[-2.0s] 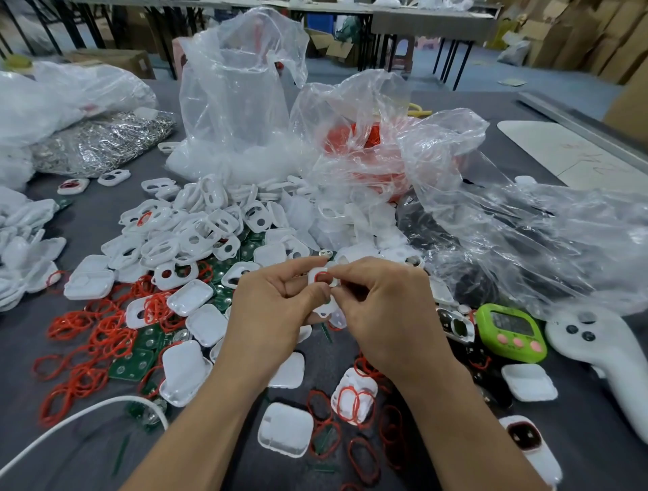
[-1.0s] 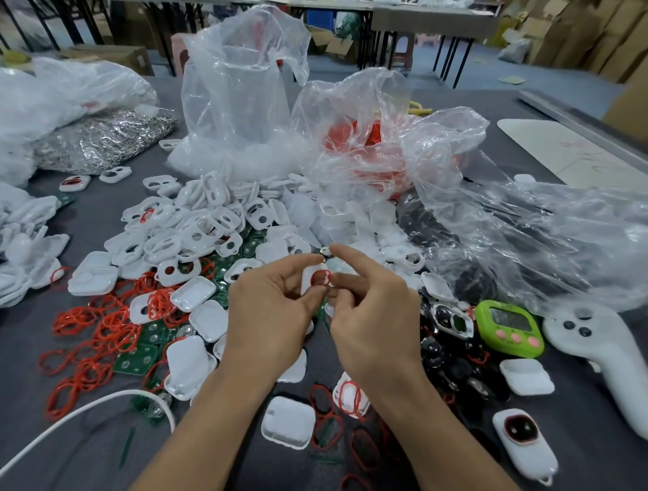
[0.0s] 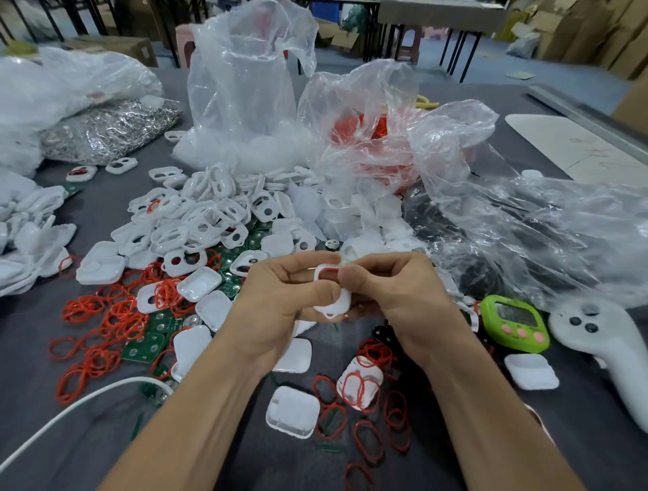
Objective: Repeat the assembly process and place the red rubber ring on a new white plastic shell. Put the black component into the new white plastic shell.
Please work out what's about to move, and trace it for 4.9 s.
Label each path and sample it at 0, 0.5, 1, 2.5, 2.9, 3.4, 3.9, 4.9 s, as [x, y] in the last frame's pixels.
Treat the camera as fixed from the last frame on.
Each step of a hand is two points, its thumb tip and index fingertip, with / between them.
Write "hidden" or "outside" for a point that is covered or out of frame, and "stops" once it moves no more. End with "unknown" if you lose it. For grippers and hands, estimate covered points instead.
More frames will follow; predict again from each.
white plastic shell: [331, 291] [311, 264] [334, 268] [289, 250] [270, 245] [297, 256] [296, 256] [335, 282]
red rubber ring: [329, 274] [315, 260] [332, 259] [288, 241] [268, 236] [296, 246] [295, 247] [336, 272]
green circuit board with coin cell: hidden hidden hidden hidden [316, 288] [353, 277] [357, 285] [365, 302]
left hand: [339, 295]/[344, 262] [319, 263]/[323, 241] [337, 263]/[348, 241] [292, 256]/[306, 247] [278, 250]/[286, 245] [301, 253]/[316, 251] [303, 251]/[316, 244] [347, 286]/[358, 266]
right hand: [330, 271]/[331, 274] [335, 269]/[328, 267] [342, 259]/[325, 265] [385, 269]/[364, 270] [309, 294]/[303, 279] [356, 274]/[342, 281] [343, 316]/[327, 310] [508, 218]/[488, 220]

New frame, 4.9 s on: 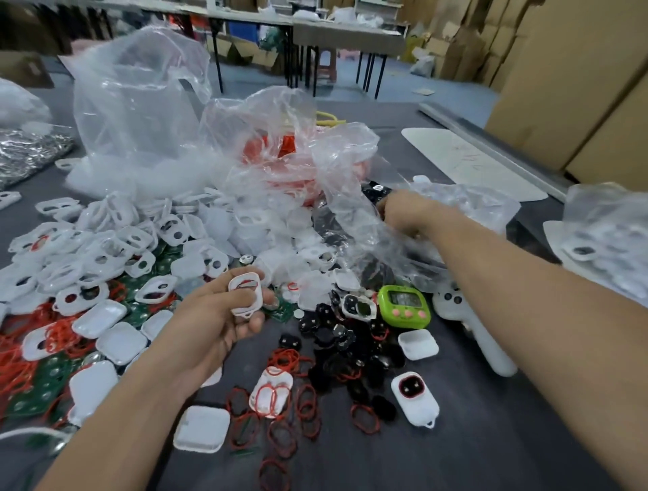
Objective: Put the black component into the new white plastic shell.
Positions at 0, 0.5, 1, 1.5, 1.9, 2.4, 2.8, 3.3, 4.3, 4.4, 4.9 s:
white plastic shell: [245, 295] [247, 294] [252, 300] [238, 293] [237, 286] [247, 284] [247, 287] [245, 288] [250, 270] [251, 269] [244, 277]
red rubber ring: [245, 284] [247, 284] [252, 290] [237, 283] [239, 278] hidden hidden hidden [254, 262] [255, 263] [246, 271]
black oval component: hidden hidden [390, 182] [262, 261] [257, 274] [245, 278] [243, 280] [242, 280] [254, 262] [255, 263] [246, 271]
left hand: [257, 297]/[265, 276] [257, 296]/[266, 278] [260, 305]/[269, 283] [243, 293]/[261, 280] [233, 279]/[257, 264] [240, 292]/[249, 270] [250, 288]/[250, 281] [240, 288]/[246, 281] [244, 281]/[236, 246] [245, 283]/[237, 248] [241, 278]/[234, 257]
right hand: [395, 218]/[383, 221] [403, 215]/[389, 228] [401, 179]/[387, 178] [261, 276]/[256, 251] [265, 273]/[255, 265] [251, 274]/[247, 267] [248, 275]/[247, 274] [254, 278]/[247, 279] [260, 266]/[244, 266] [262, 267]/[248, 265] [260, 257]/[240, 270]

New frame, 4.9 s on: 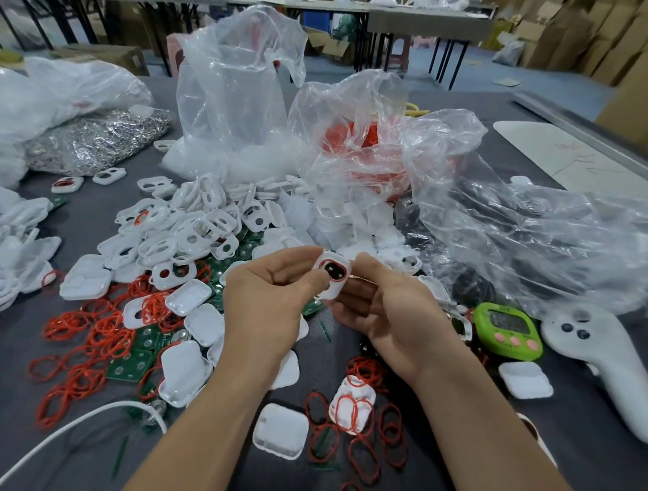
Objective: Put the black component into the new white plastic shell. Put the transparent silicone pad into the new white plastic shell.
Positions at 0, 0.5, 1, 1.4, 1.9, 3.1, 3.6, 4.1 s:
white plastic shell: [331, 275] [331, 269] [329, 285] [335, 283] [322, 285] [299, 279] [269, 269] [261, 272]
red rubber ring: [334, 269] [324, 257] hidden hidden hidden hidden hidden hidden
black oval component: [334, 269] [355, 257] [335, 270] [337, 271] [326, 274] hidden [268, 261] hidden
left hand: [327, 276]/[323, 252] [315, 274]/[324, 255] [329, 294]/[349, 277] [321, 278]/[344, 265] [329, 285]/[341, 267] [302, 267]/[308, 259] [272, 254]/[275, 241] [273, 264]/[271, 243]
right hand: [349, 255]/[330, 268] [355, 267]/[357, 256] [331, 277]/[332, 260] [337, 275]/[331, 254] [335, 279]/[317, 262] [358, 261]/[351, 265] [329, 271]/[317, 271] [372, 259]/[361, 260]

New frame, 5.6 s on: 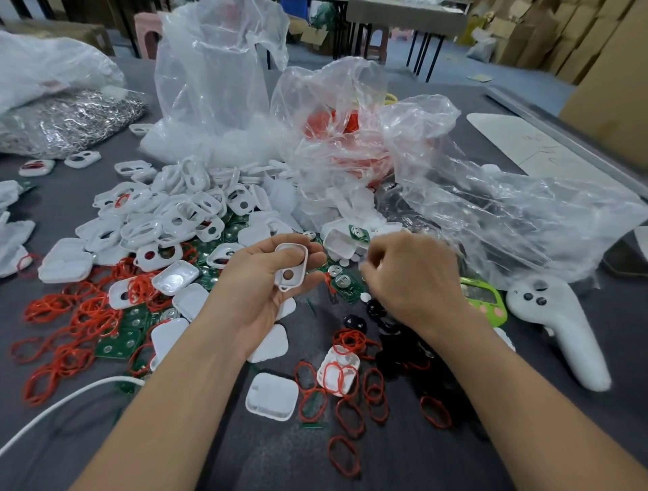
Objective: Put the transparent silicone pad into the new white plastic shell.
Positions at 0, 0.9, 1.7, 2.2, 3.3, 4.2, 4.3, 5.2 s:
white plastic shell: [291, 266] [295, 270] [290, 267] [297, 267] [309, 247] [321, 257] [324, 255] [315, 265]
black oval component: hidden hidden [290, 259] [298, 258] [301, 246] [313, 254] [316, 252] [308, 261]
left hand: [301, 257]/[310, 247] [308, 259]/[314, 250] [291, 248]/[307, 244] [293, 250]/[318, 241] [314, 262]/[301, 211] [328, 273]/[322, 217] [319, 268]/[320, 223] [311, 267]/[331, 256]
right hand: [364, 254]/[371, 262] [380, 271]/[380, 266] [313, 255]/[317, 247] [323, 244]/[323, 243] [317, 248]/[325, 248] [324, 253]/[325, 245] [330, 250]/[329, 241] [320, 262]/[319, 261]

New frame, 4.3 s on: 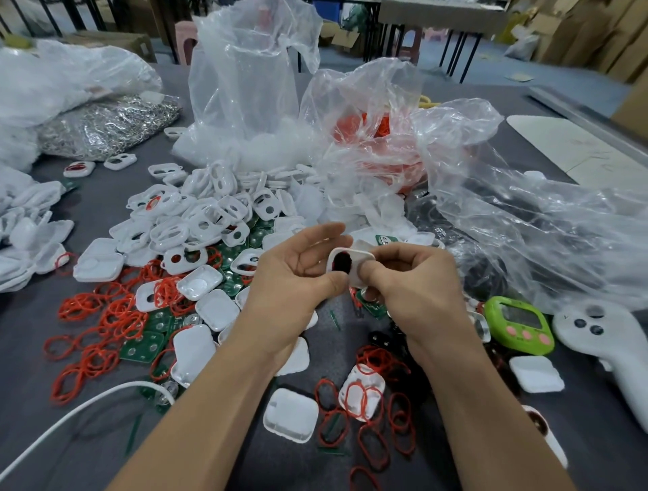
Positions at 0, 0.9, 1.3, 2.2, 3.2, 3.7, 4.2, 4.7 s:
white plastic shell: [350, 267] [340, 277] [338, 276] [347, 255] [333, 247] [303, 230] [306, 232] [314, 238]
black oval component: [342, 263] [333, 273] [331, 269] [343, 247] [329, 239] [298, 223] [302, 224] [310, 230]
small white round button: hidden hidden hidden hidden [337, 257] [306, 240] [310, 242] [318, 248]
left hand: [345, 280]/[348, 233] [335, 278]/[358, 269] [326, 264]/[353, 260] [341, 259]/[359, 226] [326, 242]/[348, 224] [290, 223]/[314, 215] [293, 224]/[315, 217] [306, 229]/[327, 220]
right hand: [357, 262]/[356, 253] [345, 274]/[345, 273] [342, 274]/[340, 265] [343, 267]/[352, 272] [392, 230]/[383, 260] [383, 228]/[362, 222] [404, 228]/[381, 225] [385, 241]/[369, 232]

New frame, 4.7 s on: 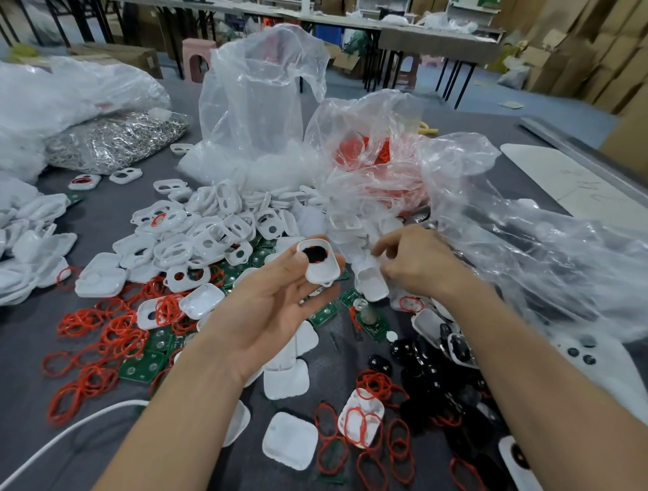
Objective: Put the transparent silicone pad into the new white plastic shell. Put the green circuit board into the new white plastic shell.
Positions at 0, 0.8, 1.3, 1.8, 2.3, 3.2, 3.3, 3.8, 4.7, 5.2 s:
white plastic shell: [319, 261] [336, 280] [348, 284] [348, 286] [348, 282] [341, 276] [336, 271] [334, 270] [342, 277] [354, 293]
black oval component: [315, 253] [334, 271] [346, 275] [347, 275] [345, 272] [339, 266] [334, 261] [332, 260] [342, 267] hidden
small white round button: [322, 271] [338, 291] hidden hidden hidden hidden hidden hidden hidden hidden
transparent silicone pad: hidden [367, 274] [351, 280] [348, 284] [348, 281] [341, 275] [336, 270] [334, 269] [342, 276] [354, 293]
green circuit board: [398, 272] [398, 272] [398, 272] [398, 272] [398, 272] [398, 272] [398, 272] [406, 254] [406, 268] [396, 283]
left hand: [312, 254]/[331, 244] [332, 273]/[349, 257] [343, 281]/[362, 262] [345, 287]/[362, 263] [348, 274]/[364, 256] [333, 261]/[358, 258] [322, 261]/[353, 256] [328, 257]/[352, 253] [336, 266]/[357, 257] [345, 273]/[374, 273]
right hand: [385, 264]/[370, 254] [369, 268]/[370, 269] [357, 277]/[365, 273] [350, 280]/[360, 278] [357, 259]/[378, 286] [435, 246]/[425, 249] [429, 263]/[407, 256] [391, 260]/[390, 256] [403, 271]/[402, 265] [376, 271]/[380, 268]

